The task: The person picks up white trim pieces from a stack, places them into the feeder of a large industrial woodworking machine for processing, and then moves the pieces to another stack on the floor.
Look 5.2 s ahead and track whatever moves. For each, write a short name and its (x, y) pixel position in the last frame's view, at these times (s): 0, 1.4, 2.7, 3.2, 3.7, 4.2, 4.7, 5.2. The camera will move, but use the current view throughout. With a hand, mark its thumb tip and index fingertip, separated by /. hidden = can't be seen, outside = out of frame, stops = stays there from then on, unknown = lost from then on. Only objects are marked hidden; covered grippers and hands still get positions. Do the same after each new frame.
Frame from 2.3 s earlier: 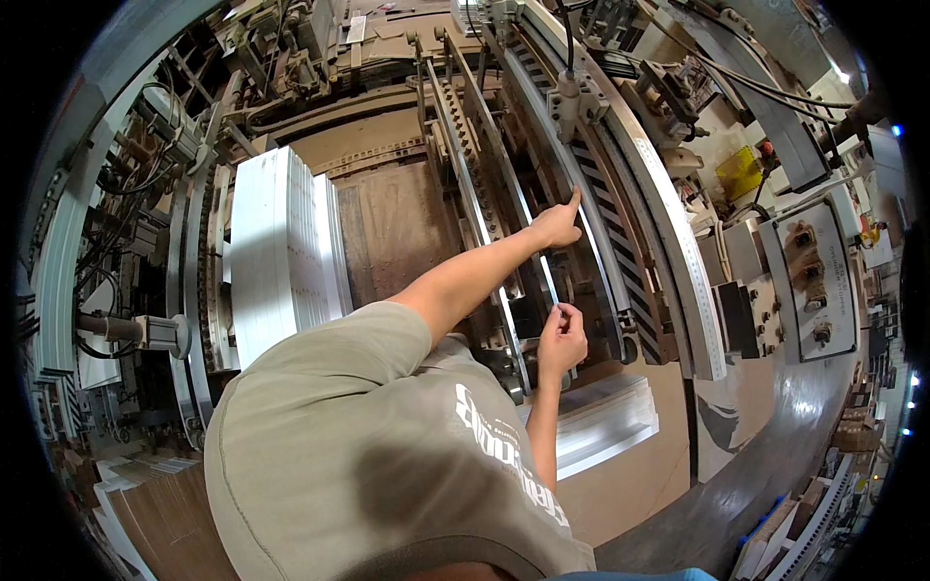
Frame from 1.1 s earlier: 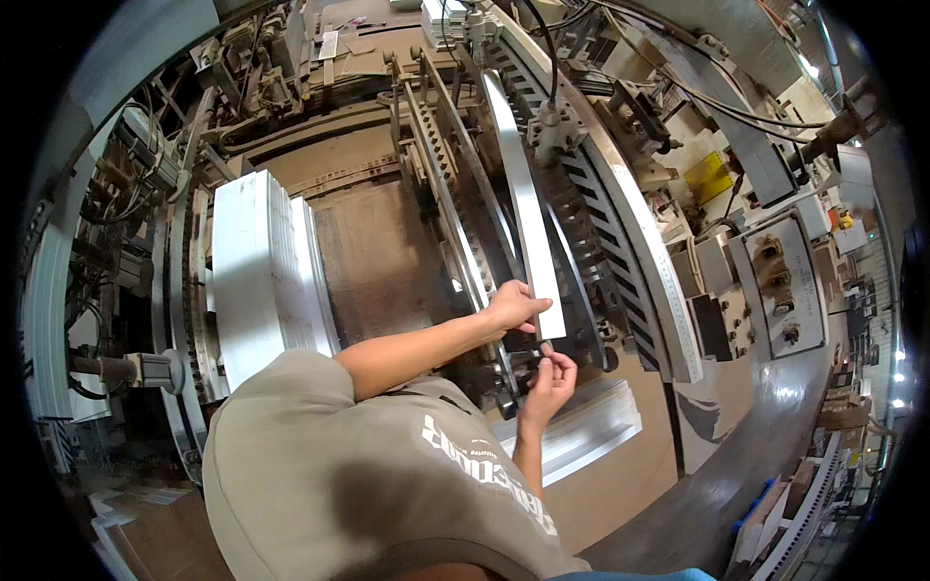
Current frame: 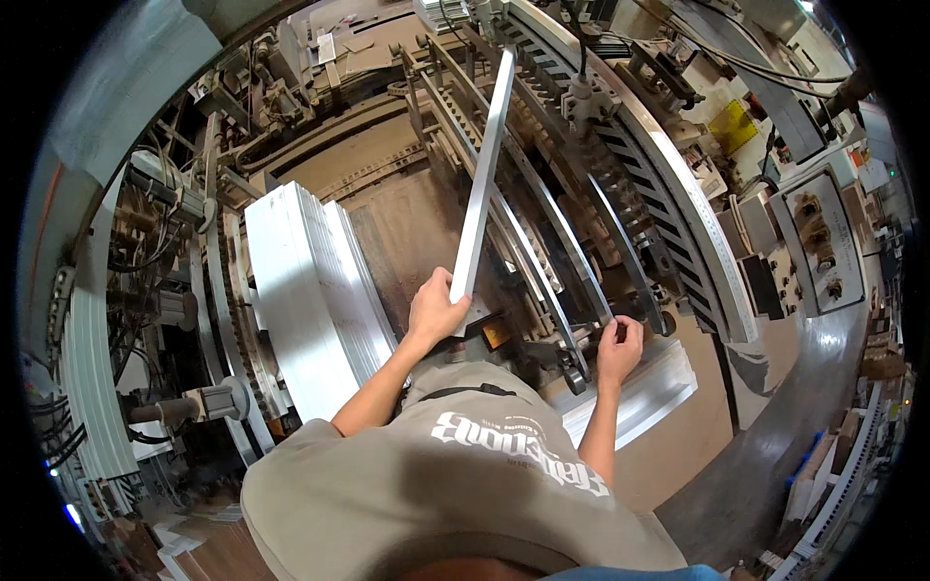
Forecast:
white trim strip: (484, 177) (446, 185) (359, 284) (367, 284) (367, 284) (367, 284) hidden hidden
left hand: (466, 294)/(450, 284) (456, 310)/(445, 302) (396, 364)/(376, 364) (428, 371)/(430, 353) (421, 399)/(413, 386) (437, 347)/(423, 337) (446, 340)/(441, 315) (408, 289)/(418, 298)
right hand: (615, 321)/(620, 318) (620, 323)/(623, 321) (630, 322)/(634, 323) (630, 320)/(636, 325) (636, 329)/(641, 335) (621, 324)/(625, 324) (595, 413)/(596, 409) (537, 425)/(530, 422)

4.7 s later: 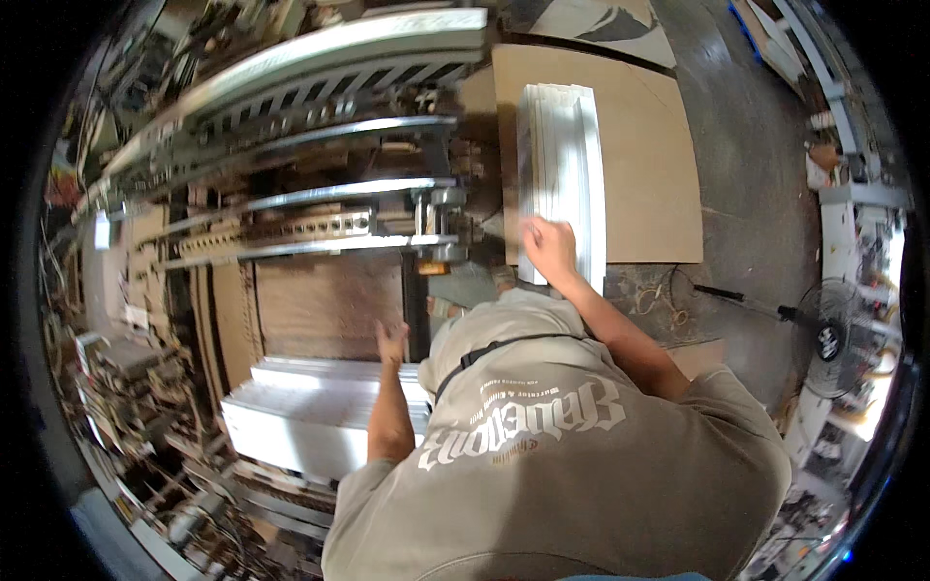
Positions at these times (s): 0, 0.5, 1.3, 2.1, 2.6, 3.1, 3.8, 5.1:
white trim strip: (596, 182) (596, 182) (609, 176) (546, 180) (283, 290) (284, 228) (251, 164) (266, 133)
left hand: (402, 324)/(380, 315) (329, 348)/(343, 340) (421, 353)/(409, 350) (508, 250)/(503, 203) (309, 247)/(329, 238) (280, 212)/(290, 210) (276, 156)/(260, 154) (308, 152)/(276, 143)
right hand: (527, 230)/(524, 227) (530, 277)/(526, 281) (584, 262)/(593, 257) (530, 184)/(516, 177) (421, 327)/(411, 300) (482, 258)/(483, 233) (362, 171)/(371, 140) (387, 152)/(395, 132)

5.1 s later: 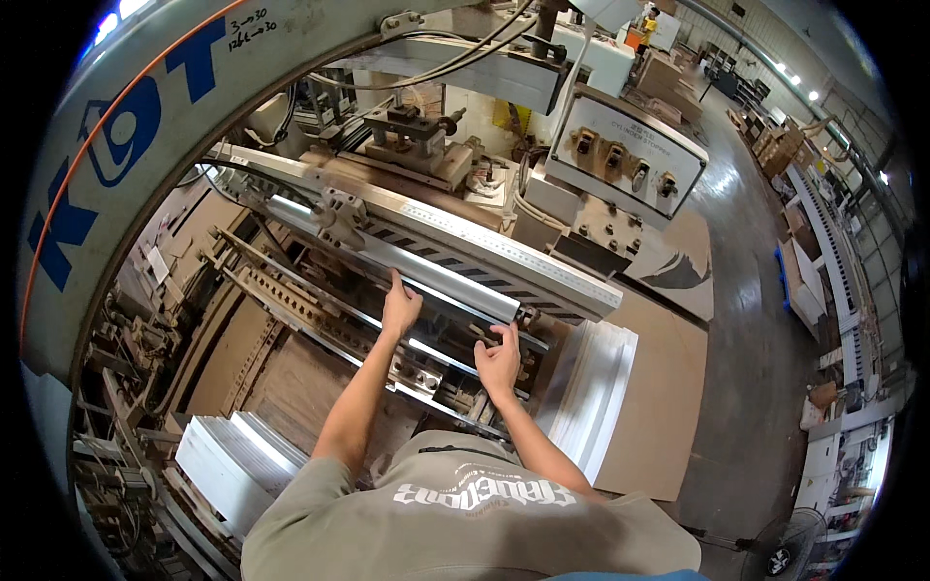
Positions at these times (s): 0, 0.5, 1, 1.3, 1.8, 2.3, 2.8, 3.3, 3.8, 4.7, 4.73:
right hand: (481, 342)/(493, 330) (481, 348)/(490, 337) (472, 362)/(474, 358) (471, 361)/(472, 357) (476, 357)/(477, 353) (477, 356)/(478, 353) (476, 356)/(477, 353) (476, 357)/(476, 354) (483, 348)/(492, 327) stops

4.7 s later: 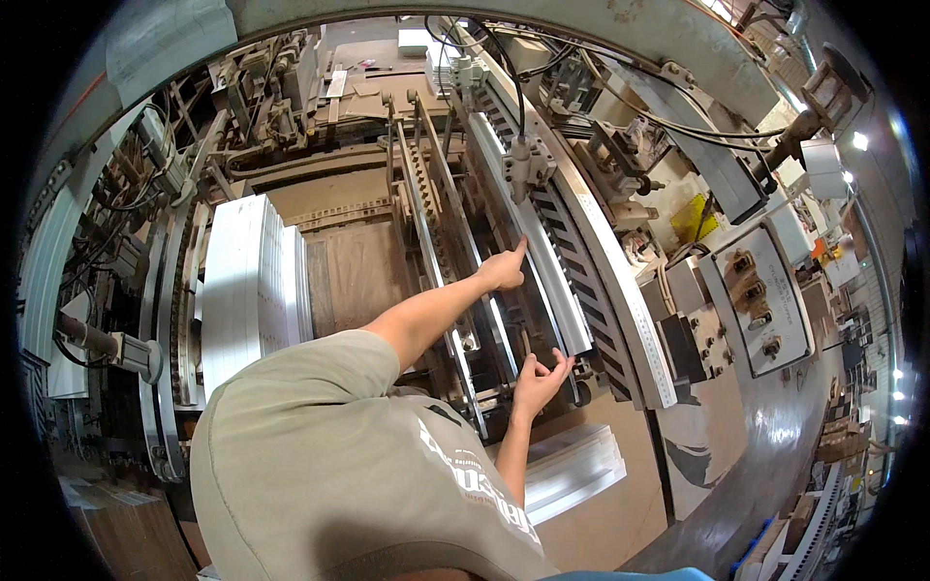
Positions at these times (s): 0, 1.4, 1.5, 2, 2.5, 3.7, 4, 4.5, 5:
white trim strip: (532, 229) (532, 229) (532, 229) (538, 237) (510, 231) (408, 221) (404, 226) (366, 237) (302, 297)
left hand: (514, 276)/(519, 236) (513, 274)/(518, 235) (513, 277)/(519, 237) (517, 275)/(521, 239) (549, 323)/(542, 335) (373, 300)/(369, 301) (361, 290)/(371, 305) (358, 340)/(353, 334) (323, 377)/(312, 380)
right hand: (535, 355)/(555, 348) (533, 354)/(551, 348) (534, 355)/(552, 349) (533, 356)/(547, 353) (508, 373)/(519, 370) (485, 371)/(494, 369) (470, 376)/(486, 376) (472, 380)/(493, 380) (472, 378)/(493, 379)

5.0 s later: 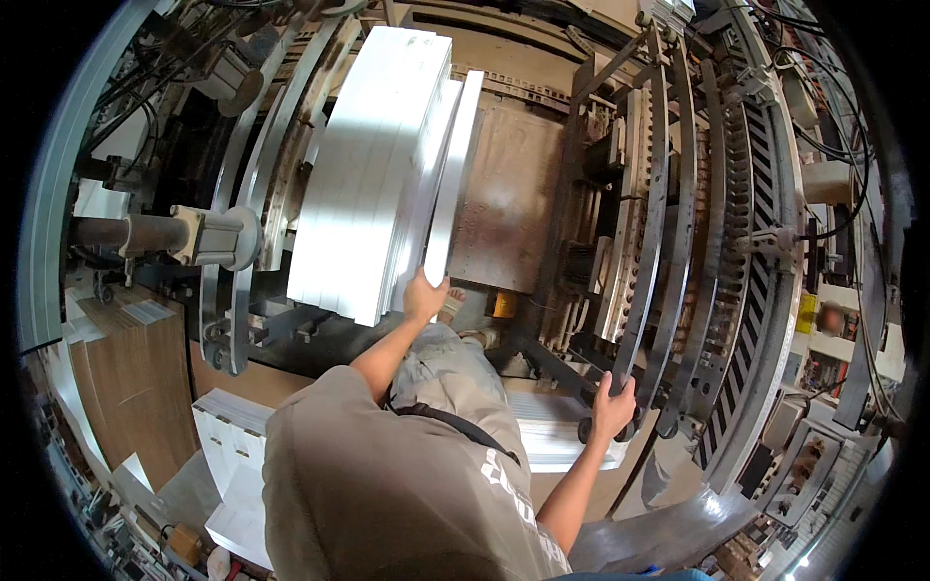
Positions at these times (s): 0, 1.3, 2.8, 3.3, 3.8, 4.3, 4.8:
white trim strip: hidden hidden (538, 449) (545, 454) (547, 461) (612, 509) (677, 551)
left hand: (447, 278)/(428, 272) (476, 289)/(474, 276) (603, 274)/(595, 274) (603, 273)/(596, 273) (608, 291)/(604, 296) (618, 315)/(603, 299) (670, 492)/(716, 460)
right hand: (610, 374)/(621, 379) (601, 373)/(608, 381) (478, 433)/(480, 445) (484, 446)/(485, 452) (539, 465)/(536, 463) (630, 514)/(624, 509) (671, 484)/(660, 506)

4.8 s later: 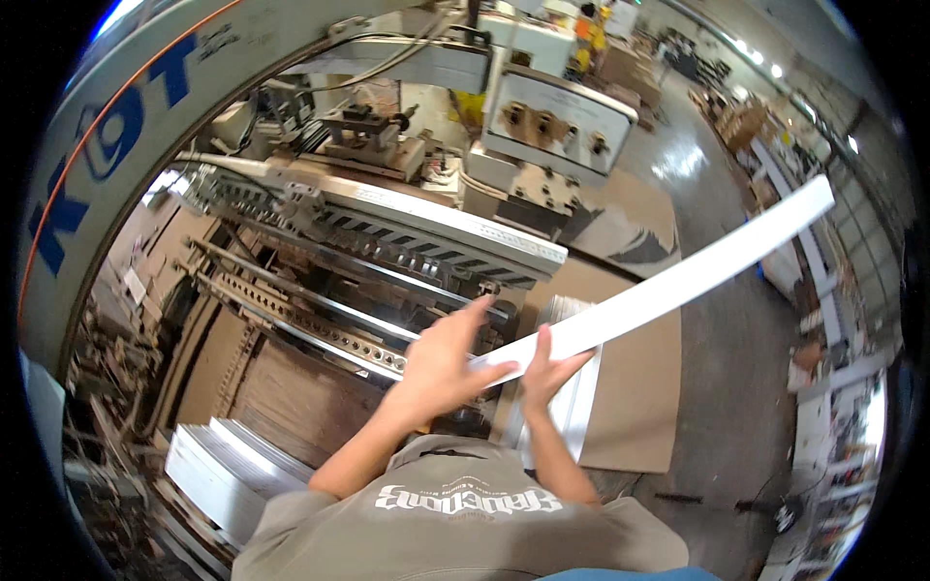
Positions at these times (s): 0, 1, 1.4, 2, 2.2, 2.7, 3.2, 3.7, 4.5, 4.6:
white trim strip: (661, 293) (365, 266) (345, 247) (368, 237) (359, 238) (365, 238) (369, 245) stops
left hand: (513, 367)/(488, 301) (344, 287)/(314, 265) (367, 272)/(337, 261) (367, 268)/(353, 245) (362, 268)/(349, 246) (397, 282)/(373, 257) (394, 293)/(372, 263) (395, 292)/(371, 262) (391, 286)/(365, 253) (386, 285)/(361, 252)
right hand: (543, 332)/(587, 330) (465, 343)/(480, 325) (409, 298)/(425, 285) (483, 311)/(500, 292) (468, 304)/(479, 296) (486, 321)/(490, 313) (546, 443)/(545, 449) (538, 463)/(537, 467) (516, 547)/(510, 542) (526, 539)/(512, 534)

